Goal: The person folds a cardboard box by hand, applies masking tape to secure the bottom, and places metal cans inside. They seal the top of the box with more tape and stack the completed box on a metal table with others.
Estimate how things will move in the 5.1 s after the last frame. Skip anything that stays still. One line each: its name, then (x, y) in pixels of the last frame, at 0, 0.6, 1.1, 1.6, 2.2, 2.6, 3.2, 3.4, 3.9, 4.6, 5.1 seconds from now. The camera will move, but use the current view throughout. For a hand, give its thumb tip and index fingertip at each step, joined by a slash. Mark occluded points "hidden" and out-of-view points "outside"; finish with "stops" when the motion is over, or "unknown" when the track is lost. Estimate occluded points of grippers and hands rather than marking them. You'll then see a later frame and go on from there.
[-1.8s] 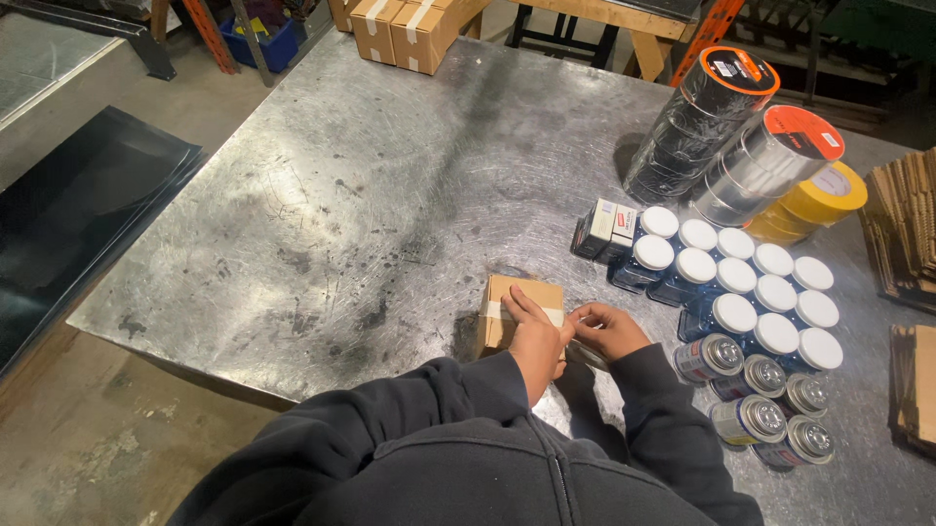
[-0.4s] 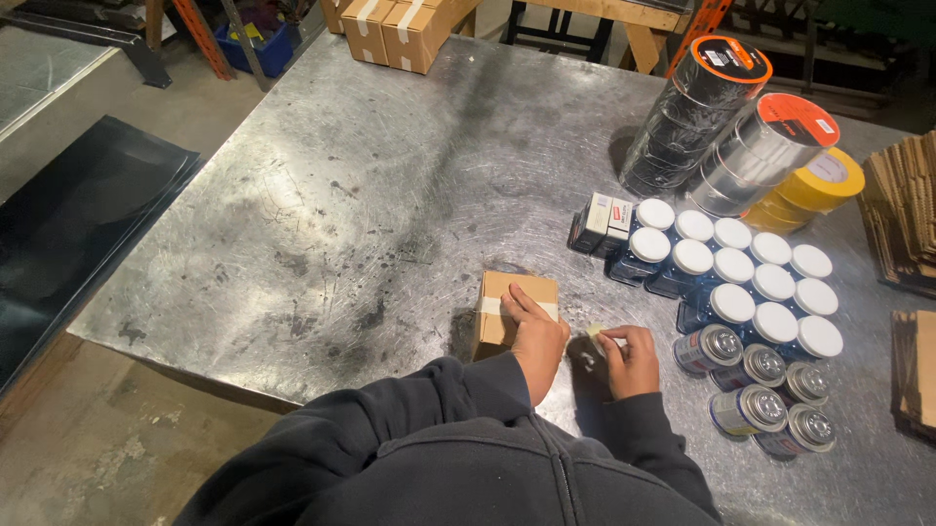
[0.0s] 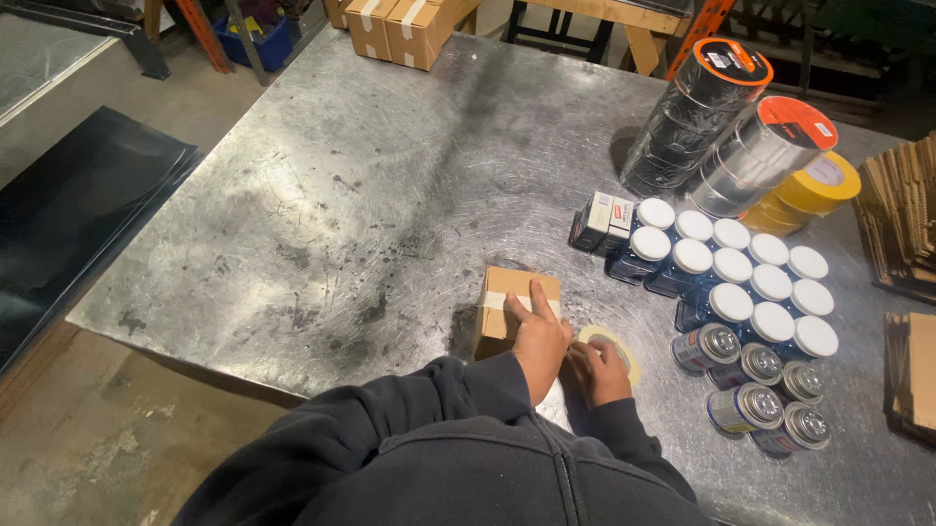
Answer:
small cardboard box: (518, 307) (506, 310) (512, 307) (520, 304) (532, 308) (525, 311) (528, 313) (523, 313) (501, 327) (486, 299) (500, 309)
masking tape roll: (608, 358) (584, 364) (595, 365) stops
metal can: (706, 348) (706, 348) (706, 348) (706, 348) (706, 348) (706, 348) (701, 342) (705, 339) (536, 292) (522, 312) (513, 326)
left hand: (552, 350)/(563, 321) (506, 326)/(498, 292) (508, 321)/(479, 289) (503, 318)/(489, 303) (491, 300)/(489, 292) (505, 315)/(486, 295) (500, 315)/(479, 295) (501, 324)/(488, 292) (495, 332)/(492, 304) (490, 343)/(490, 304) (500, 348)/(503, 306)
right hand: (571, 355)/(576, 342) (572, 342)/(595, 313) (549, 317)/(566, 297) (545, 317)/(557, 306) (555, 333)/(576, 311) (548, 362)/(565, 335) (691, 340)/(737, 322) (687, 345)/(738, 323) (531, 312)/(552, 262) (522, 328)/(507, 288) (557, 314)/(567, 309)

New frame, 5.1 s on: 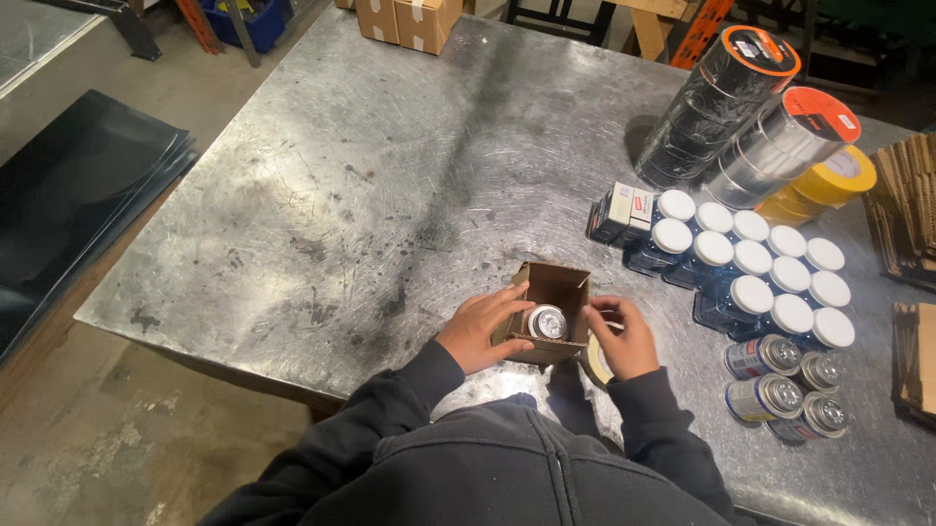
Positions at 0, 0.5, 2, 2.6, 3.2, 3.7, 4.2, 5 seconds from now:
small cardboard box: (547, 313) (552, 311) (547, 318) (532, 325) stops
masking tape roll: (603, 359) (603, 359) (633, 269) (514, 272) (554, 287) (559, 271) (555, 271) (563, 289)
left hand: (531, 347)/(533, 304) (531, 325)/(526, 277) (531, 322)/(535, 310) (525, 307)/(517, 283) (516, 281)/(531, 289) (511, 287)/(518, 290) (499, 288)/(495, 295) (494, 301)/(487, 308)
right hand: (584, 311)/(593, 304) (559, 329)/(568, 306) (629, 287)/(636, 268) (534, 270)/(536, 256) (543, 263)/(529, 259) (553, 265)/(542, 266) (570, 260)/(565, 255) (585, 260)/(607, 263)

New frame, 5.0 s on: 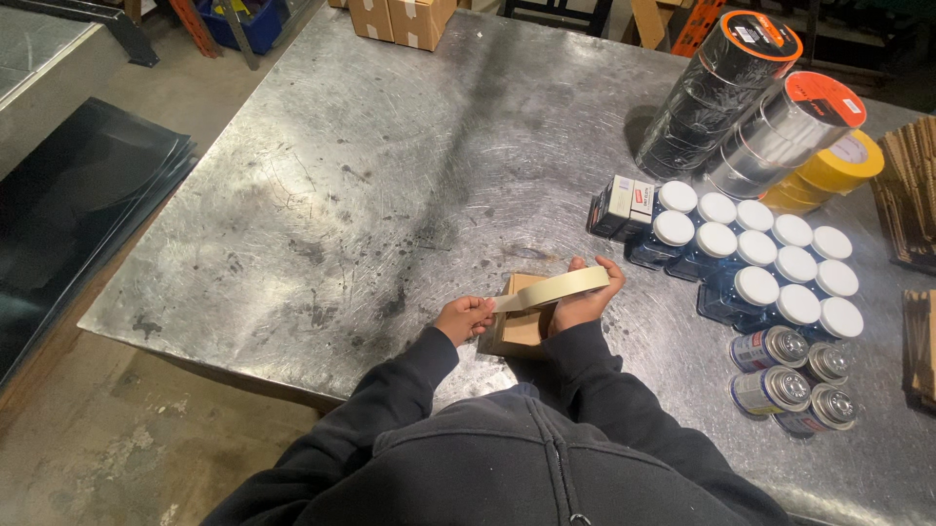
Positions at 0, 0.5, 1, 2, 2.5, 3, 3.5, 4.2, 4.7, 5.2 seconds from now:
small cardboard box: (524, 319) (524, 319) (521, 315) (531, 327) (567, 333) (579, 341) (581, 334) (558, 320) stops
masking tape roll: (563, 286) (563, 286) (561, 286) (626, 292) (640, 320) (624, 324) (603, 331) (598, 341) stops
left hand: (494, 299)/(488, 306) (499, 298)/(492, 306) (502, 300)/(478, 295) (533, 328)/(511, 257) (529, 325)/(517, 262) (531, 325)/(523, 268) (566, 345)/(556, 300) (556, 342)/(566, 308) (554, 326)/(569, 310) (554, 323)/(568, 312)
right hand: (584, 256)/(607, 259) (579, 255)/(599, 258) (583, 256)/(602, 259) (637, 262)/(651, 261) (660, 304)/(657, 291) (641, 312)/(638, 295) (619, 316)/(619, 298) (583, 312)/(574, 301) (573, 321)/(576, 312) (570, 315)/(569, 311)

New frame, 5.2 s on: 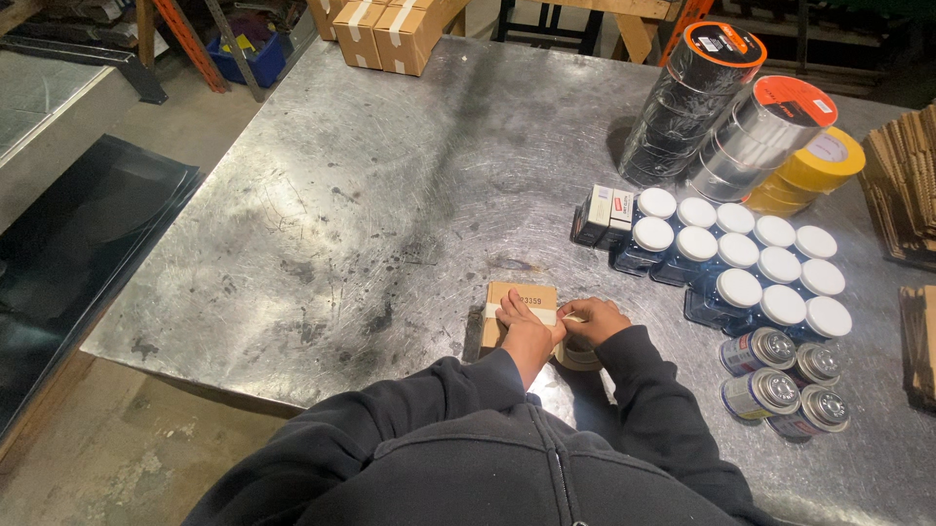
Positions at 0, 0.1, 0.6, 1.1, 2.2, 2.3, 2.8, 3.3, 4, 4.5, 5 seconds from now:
small cardboard box: (519, 314) (519, 314) (517, 314) (517, 315) (518, 324) (521, 327) (525, 341) (317, 453) outside outside outside
masking tape roll: (581, 345) (580, 345) (576, 346) (575, 349) (589, 376) (592, 377) (584, 380) (593, 370) stops
left hand: (543, 329)/(557, 317) (544, 329)/(557, 318) (544, 329)/(556, 317) (550, 334)/(552, 319) (508, 373)/(492, 279) (512, 373)/(498, 285) (522, 388)/(507, 325) (335, 511)/(274, 456) outside outside outside
right hand: (558, 320)/(558, 316) (559, 321)/(559, 317) (560, 325)/(559, 316) (561, 335)/(569, 330) (571, 401)/(559, 378) (568, 407)/(570, 375) (600, 379)/(591, 354) (422, 402)/(453, 426) (171, 424)/(155, 446) (2, 332)/outside outside

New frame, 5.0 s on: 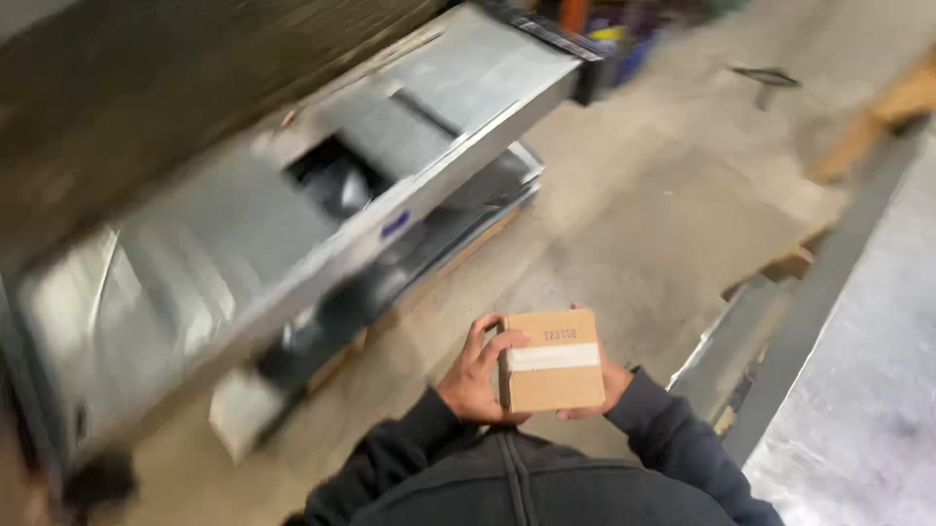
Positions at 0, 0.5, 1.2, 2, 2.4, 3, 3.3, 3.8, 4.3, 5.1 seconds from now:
small cardboard box: (551, 361) (614, 258) (879, 179) outside outside outside outside outside stops
left hand: (526, 417)/(521, 341) (574, 272)/(613, 219) (837, 169)/(918, 105) outside outside outside outside (880, 187)/(874, 190) (744, 239)/(736, 252) (584, 360)/(577, 376)
right hand: (557, 423)/(579, 316) (614, 290)/(655, 258) (901, 211)/(849, 217) outside outside outside outside (934, 196)/outside (722, 243)/(731, 256) (523, 379)/(527, 380)

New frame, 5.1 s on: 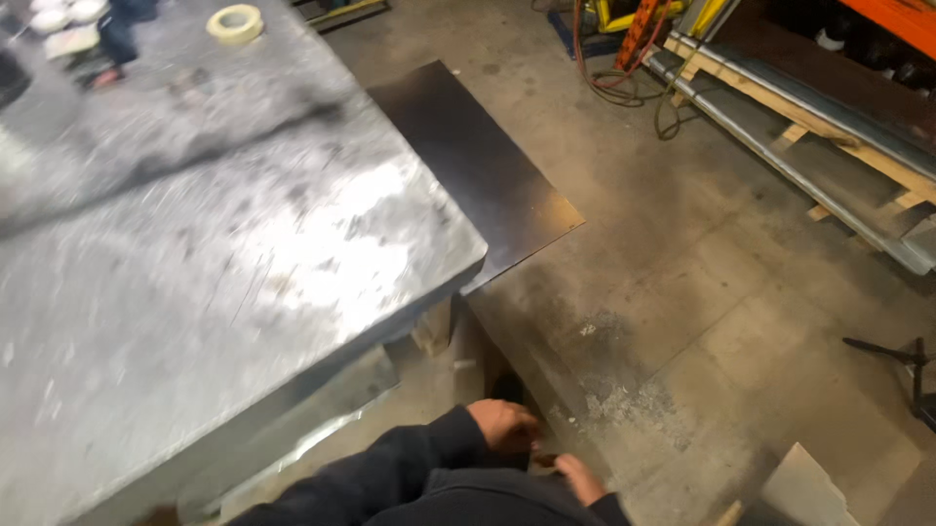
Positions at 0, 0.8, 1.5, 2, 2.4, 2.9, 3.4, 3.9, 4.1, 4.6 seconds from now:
left hand: (534, 449)/(540, 435) (573, 196)/(572, 189) (483, 69)/(476, 69) outside outside outside outside outside/(167, 20) (175, 5)/(165, 31) (177, 22)/(174, 43)
right hand: (556, 462)/(550, 461) (595, 214)/(583, 206) (503, 63)/(493, 64) outside outside outside outside outside outside outside

